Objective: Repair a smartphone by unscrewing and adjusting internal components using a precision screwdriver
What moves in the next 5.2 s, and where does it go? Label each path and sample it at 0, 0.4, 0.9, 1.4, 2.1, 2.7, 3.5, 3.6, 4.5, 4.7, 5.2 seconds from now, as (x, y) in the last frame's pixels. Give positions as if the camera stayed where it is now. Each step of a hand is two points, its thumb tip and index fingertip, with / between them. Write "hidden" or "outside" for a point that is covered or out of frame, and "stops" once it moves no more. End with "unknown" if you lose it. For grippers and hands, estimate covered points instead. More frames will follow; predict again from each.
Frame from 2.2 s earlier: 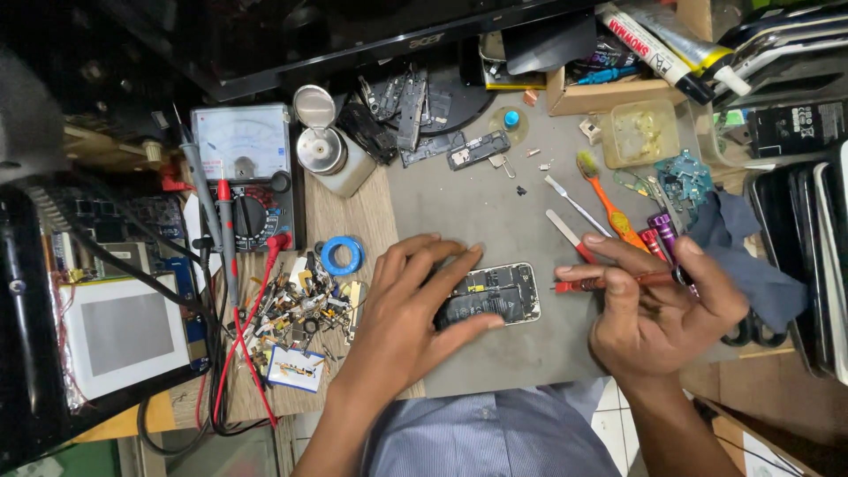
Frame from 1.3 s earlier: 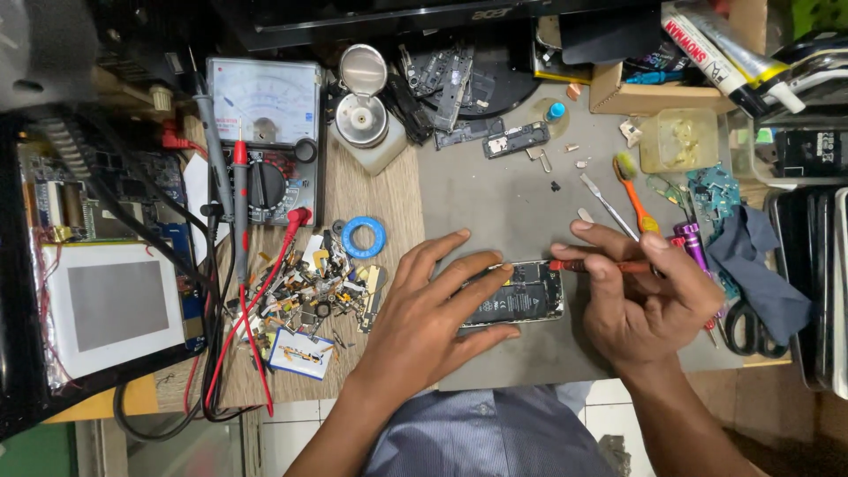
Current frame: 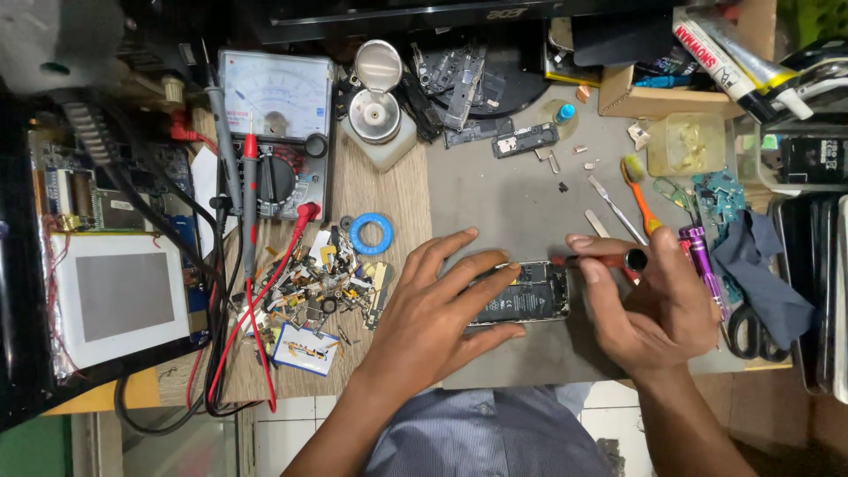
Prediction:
opened smartphone with exposed battery: (514, 293) (513, 293) (513, 294) (520, 295) (523, 292) (528, 294) (497, 302) (488, 296) (526, 315) (536, 309) (540, 302)
copper-red precision screwdriver with black cap: (599, 261) (593, 256) (598, 262) (632, 244) (635, 250) (597, 248) (588, 258) stops
left hand: (524, 329)/(515, 272) (524, 329)/(514, 272) (523, 328)/(514, 271) (542, 282)/(527, 247) (527, 204)/(533, 181) (555, 319)/(533, 246) (533, 325)/(483, 275) (527, 321)/(471, 264) (539, 310)/(527, 283) (516, 308)/(533, 272) (500, 293)/(532, 266)
right hand: (592, 263)/(660, 234) (579, 258)/(654, 226) (590, 259)/(663, 234) (630, 236)/(718, 208) (650, 242)/(719, 213) (597, 228)/(606, 208) (657, 277)/(659, 260) (667, 281)/(666, 267) (645, 285)/(631, 258) (644, 286)/(627, 257) (633, 287)/(626, 254)

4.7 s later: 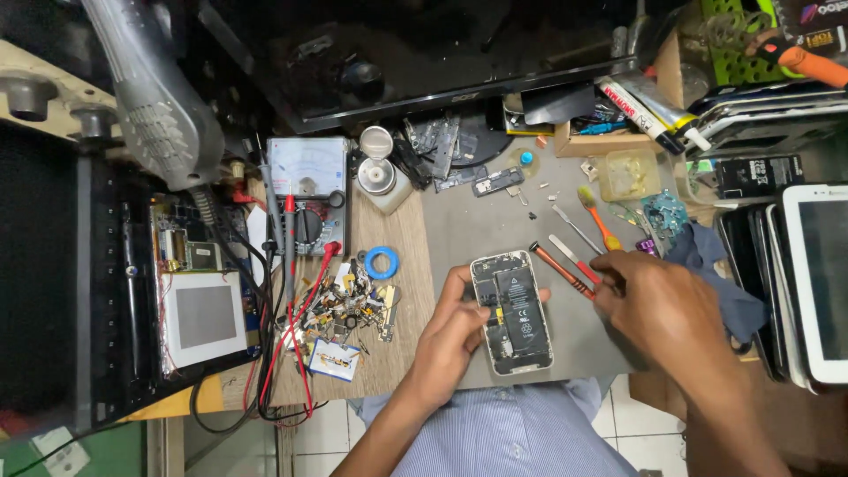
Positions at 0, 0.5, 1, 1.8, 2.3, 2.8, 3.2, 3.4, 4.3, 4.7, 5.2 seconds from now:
opened smartphone with exposed battery: (511, 313) (511, 305) (513, 298) (508, 289) (507, 281) (504, 279) (501, 275) (494, 266) stops
left hand: (489, 310)/(502, 282) (472, 297)/(497, 277) (474, 289)/(496, 268) (472, 291)/(483, 266) (485, 304)/(488, 254) (490, 305)/(497, 251) (494, 300)/(496, 245) (507, 294)/(474, 231) (526, 299)/(525, 263) (525, 300)/(519, 252) (525, 301)/(514, 254)
right hand: (609, 292)/(596, 269) (602, 294)/(596, 267) (595, 294)/(590, 266) (556, 337)/(551, 311) (536, 322)/(547, 293) (529, 313)/(534, 291) (529, 311)/(533, 283) (566, 306)/(601, 283) (602, 324)/(621, 263) (601, 326)/(621, 262) (596, 321)/(606, 255)

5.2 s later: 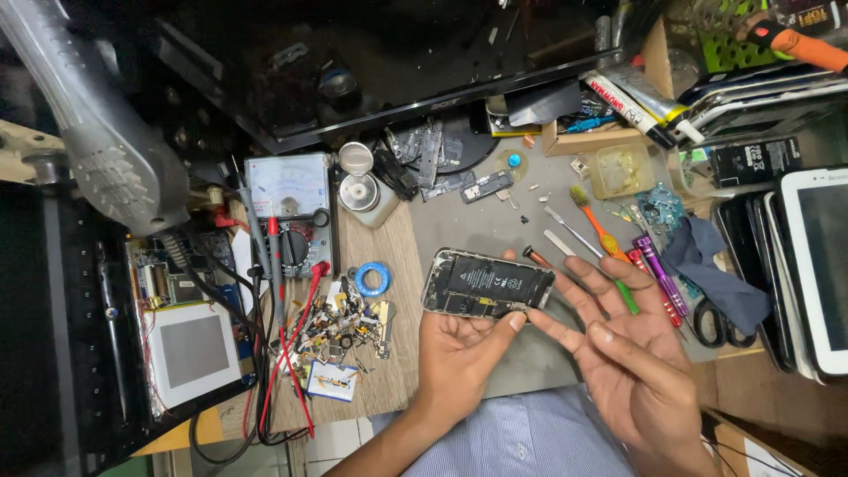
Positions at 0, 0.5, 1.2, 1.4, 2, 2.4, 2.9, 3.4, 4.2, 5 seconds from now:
opened smartphone with exposed battery: (488, 285) (464, 271) (480, 282) (481, 283) (482, 288) (487, 283) (481, 285) (483, 288) (483, 293) (490, 284)
long metal spudger: (586, 242) (586, 242) (579, 237) (585, 239) (642, 270) (705, 305) (674, 329) (678, 373) (661, 340) (674, 346)
left hand: (522, 317)/(508, 268) (491, 300)/(462, 261) (497, 312)/(477, 272) (501, 311)/(474, 256) (492, 307)/(444, 239) (508, 311)/(439, 227) (514, 319)/(425, 229) (517, 323)/(432, 233) stops
right hand: (596, 335)/(603, 265) (612, 299)/(615, 286) (599, 265)/(588, 236) (592, 257)/(590, 234) (663, 228)/(676, 213) (740, 303)/(727, 293) (634, 331)/(659, 321) (623, 347)/(659, 355) (626, 339)/(652, 334) (640, 337)/(674, 335)

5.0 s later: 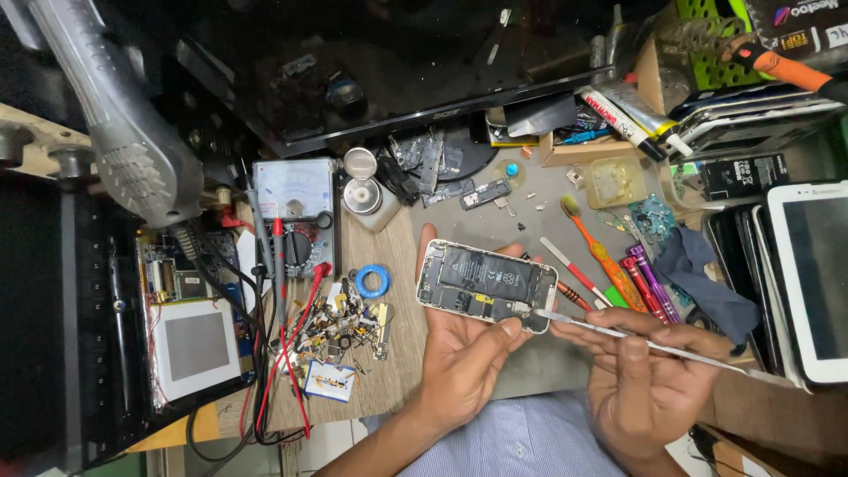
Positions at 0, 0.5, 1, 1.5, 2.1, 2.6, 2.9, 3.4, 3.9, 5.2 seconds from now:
opened smartphone with exposed battery: (486, 286) (478, 288) (474, 292) (474, 289) (471, 288) (472, 290) (472, 290) (466, 290) (467, 288) (495, 307)
long metal spudger: (662, 350) (633, 381) (614, 394) (625, 392) (603, 390) (596, 392) (594, 389) (581, 402) (577, 391) (588, 306)
left hand: (516, 322)/(433, 239) (517, 324)/(428, 250) (519, 327)/(425, 254) (517, 325)/(424, 253) (513, 323)/(420, 251) (515, 323)/(420, 250) (515, 324)/(420, 252) (509, 323)/(415, 254) (507, 323)/(416, 252) (512, 339)/(468, 239)
right hand: (631, 341)/(663, 339) (607, 350)/(607, 350) (594, 380)/(622, 387) (596, 374)/(613, 376) (571, 376)/(594, 382) (563, 375)/(585, 390) (564, 383)/(587, 391) (551, 384)/(559, 381) (546, 376)/(566, 384) (539, 336)/(538, 318)

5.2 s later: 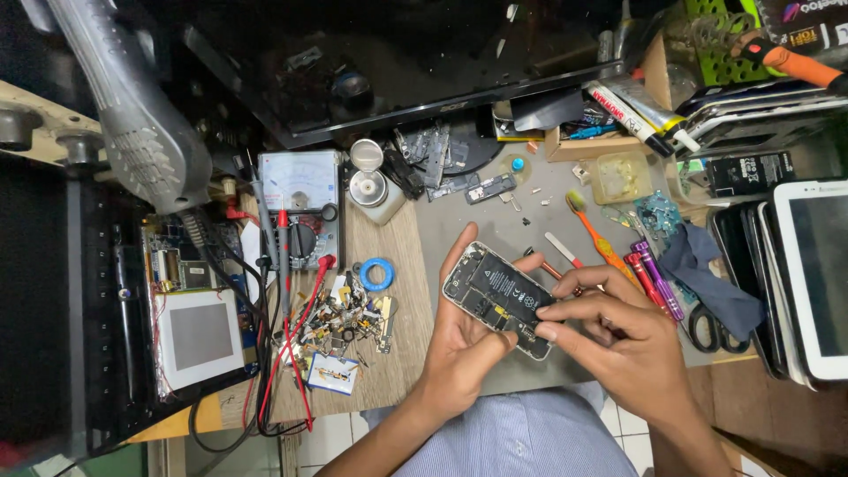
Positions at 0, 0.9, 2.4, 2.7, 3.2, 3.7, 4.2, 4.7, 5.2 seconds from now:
opened smartphone with exposed battery: (501, 299) (501, 298) (515, 296) (516, 299) (514, 304) (513, 306) (518, 308) (521, 316) (525, 330)
long metal spudger: (594, 299) (595, 294) (618, 304) (619, 310) (616, 309) (587, 278) (584, 321) (585, 325) (594, 320)
left hand: (518, 331)/(474, 232) (505, 330)/(493, 273) (524, 334)/(509, 294) (524, 333)/(519, 279) (524, 322)/(513, 279) (523, 326)/(519, 274) (526, 328)/(520, 286) (529, 333)/(530, 282) (499, 310)/(527, 289)
right hand: (544, 329)/(544, 311) (539, 330)/(542, 316) (552, 335)/(557, 323) (551, 340)/(558, 329) (562, 338)/(563, 325) (602, 295)/(586, 271) (562, 317)/(552, 301) (567, 318)/(551, 310) (573, 304)/(564, 289)

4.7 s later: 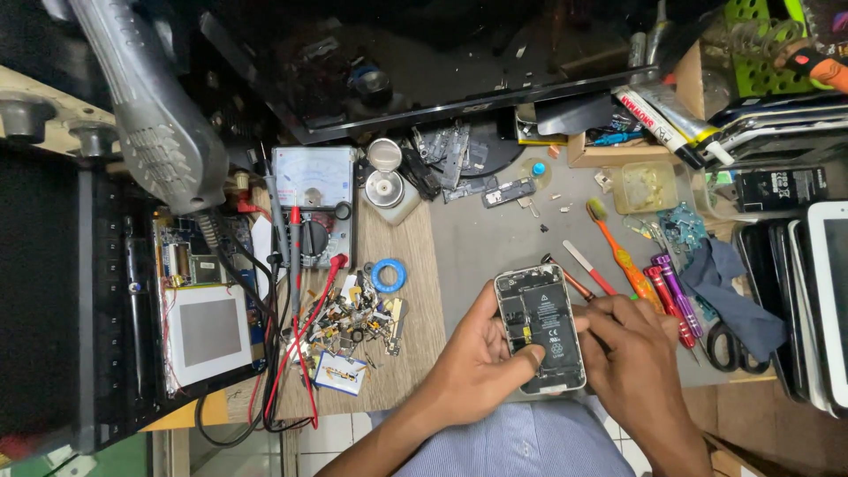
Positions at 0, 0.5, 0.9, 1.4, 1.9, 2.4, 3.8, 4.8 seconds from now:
opened smartphone with exposed battery: (539, 330) (543, 345) (546, 359) (544, 350) (538, 345) (535, 350) (506, 322) (509, 306)
copper-red precision screwdriver with black cap: (578, 288) (578, 288) (578, 288) (578, 288) (578, 288) (578, 288) (584, 293) (611, 298)
long metal spudger: (602, 339) (613, 335) (611, 341) (606, 348) (594, 355) (705, 321) (593, 329) hidden
left hand: (547, 349)/(550, 295) (517, 323)/(546, 302) (522, 324)/(553, 310) (512, 325)/(539, 300) (508, 331)/(534, 313) (513, 331)/(544, 293) (523, 353)/(517, 289) (515, 330)/(518, 295)
right hand: (582, 330)/(566, 321) (591, 317)/(582, 301) (585, 331)/(578, 313) (579, 337)/(574, 323) (585, 352)/(578, 339) (662, 332)/(657, 327) (594, 306)/(582, 281) (605, 312)/(607, 290)

